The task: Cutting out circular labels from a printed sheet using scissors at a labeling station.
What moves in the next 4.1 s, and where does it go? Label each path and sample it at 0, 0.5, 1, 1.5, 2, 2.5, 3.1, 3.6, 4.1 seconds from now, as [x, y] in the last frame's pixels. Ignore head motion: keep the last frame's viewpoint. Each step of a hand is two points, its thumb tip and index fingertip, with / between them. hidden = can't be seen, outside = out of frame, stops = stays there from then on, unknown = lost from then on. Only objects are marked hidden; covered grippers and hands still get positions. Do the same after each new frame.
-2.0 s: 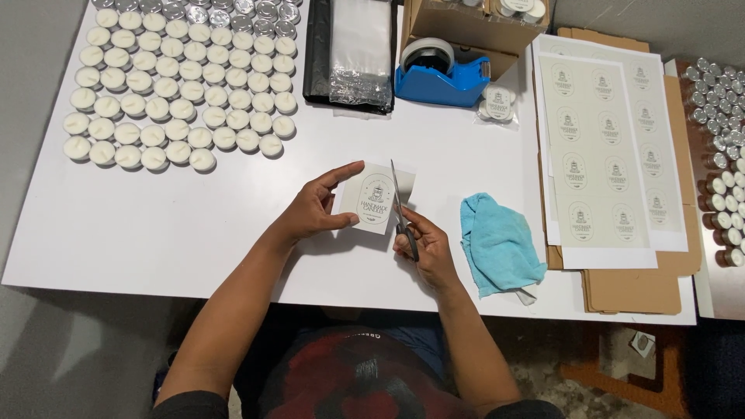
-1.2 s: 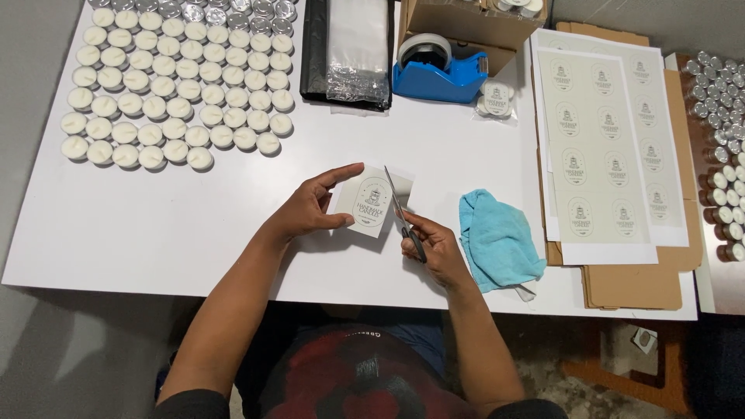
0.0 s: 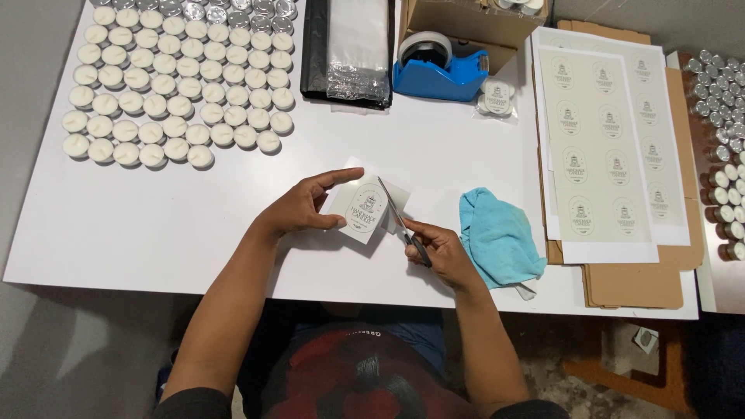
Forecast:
paper piece with one oval label: [367, 207] [378, 184] [373, 189] [373, 190] [373, 192] [371, 194] [368, 195] [369, 189] [376, 195]
left hand: [340, 227]/[356, 173] [358, 186]/[359, 171] [357, 199]/[352, 159] [354, 203]/[349, 158] [351, 203]/[347, 159] [346, 205]/[343, 160] [344, 205]/[342, 159] [347, 184]/[333, 151] [370, 210]/[368, 173]
right hand: [403, 250]/[402, 218] [397, 235]/[405, 205] [400, 233]/[405, 202] [401, 237]/[404, 206] [402, 239]/[406, 208] [404, 241]/[407, 210] [405, 245]/[407, 214] [404, 244]/[408, 213] [407, 239]/[409, 204]

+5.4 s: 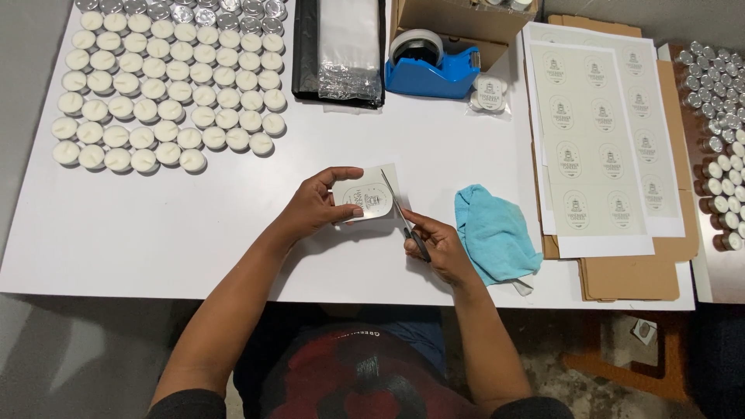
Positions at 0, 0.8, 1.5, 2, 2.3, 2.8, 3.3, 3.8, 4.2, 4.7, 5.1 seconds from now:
left hand: [349, 213]/[349, 179] [349, 216]/[351, 181] [365, 200]/[359, 169] [365, 200]/[358, 166] [367, 201]/[360, 166] [366, 201]/[360, 167] [365, 202]/[359, 166] [364, 204]/[358, 165] [362, 206]/[358, 166] [361, 209]/[358, 167] [357, 196]/[349, 158]

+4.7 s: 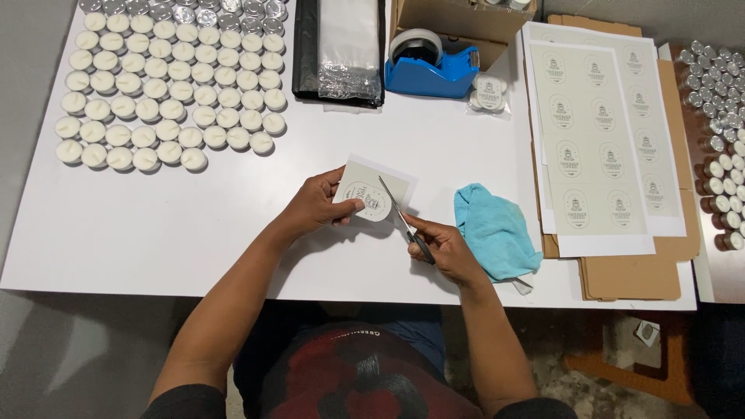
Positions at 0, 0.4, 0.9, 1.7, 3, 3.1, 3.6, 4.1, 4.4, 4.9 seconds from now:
left hand: [361, 207]/[358, 166] [357, 194]/[349, 156] [364, 193]/[363, 195] [363, 198]/[360, 202] [365, 199]/[362, 199] [364, 200]/[362, 198] [365, 200]/[363, 198] [367, 179]/[366, 192] stops
right hand: [409, 248]/[406, 217] [405, 246]/[405, 215] [389, 241]/[393, 207] [394, 245]/[395, 212] [402, 245]/[398, 211] [402, 245]/[398, 211] [400, 246]/[396, 213] [399, 242]/[396, 210] stops

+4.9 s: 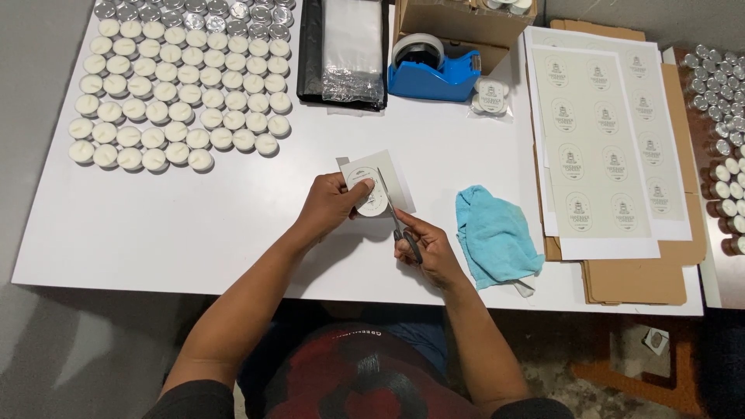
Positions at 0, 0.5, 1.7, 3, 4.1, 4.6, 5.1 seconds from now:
paper piece with one oval label: [368, 192] [370, 190] [369, 190] [377, 204] [373, 206] [371, 206] [368, 207]
left hand: [369, 185]/[369, 193] [372, 184]/[371, 191] [369, 184]/[369, 191] [380, 198]/[380, 199] [378, 201]/[378, 204] [378, 203]/[378, 204] [373, 204]/[375, 205]

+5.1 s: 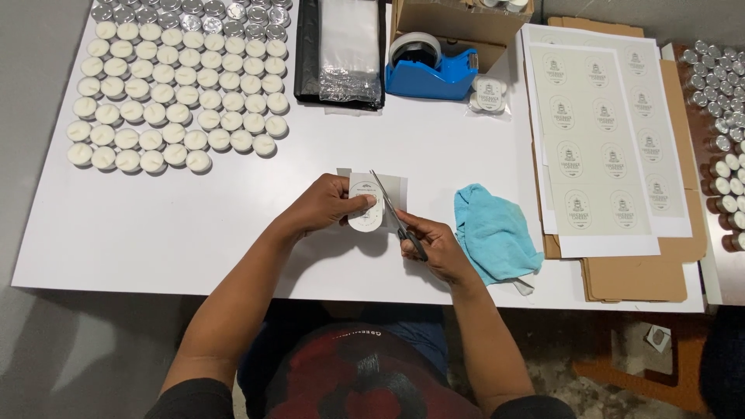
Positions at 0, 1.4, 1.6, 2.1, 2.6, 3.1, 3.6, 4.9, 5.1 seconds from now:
left hand: [371, 203]/[373, 205] [368, 212]/[365, 215] [370, 200]/[366, 203] [366, 185]/[367, 192] [365, 188]/[366, 195] [364, 190]/[364, 197] [364, 191]/[362, 199] [358, 195]/[356, 201] [358, 194]/[356, 202]

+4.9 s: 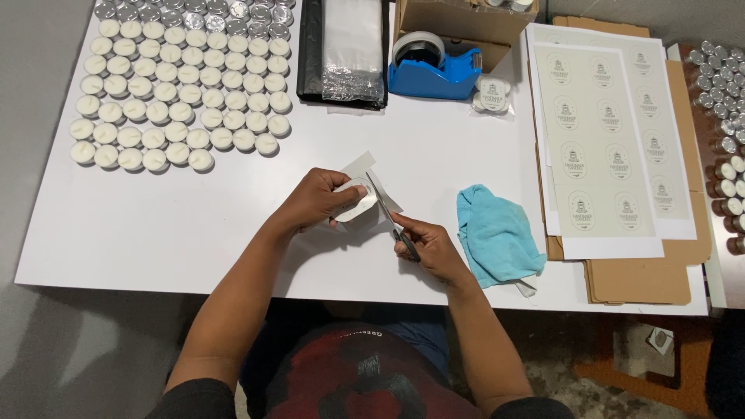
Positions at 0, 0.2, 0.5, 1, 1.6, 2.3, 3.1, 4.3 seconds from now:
left hand: [360, 194]/[358, 200] [360, 194]/[358, 202] [367, 197]/[364, 204] [369, 198]/[367, 206] [367, 201]/[364, 208] [373, 185]/[372, 190] [379, 194]/[374, 195] [371, 202]/[366, 201]

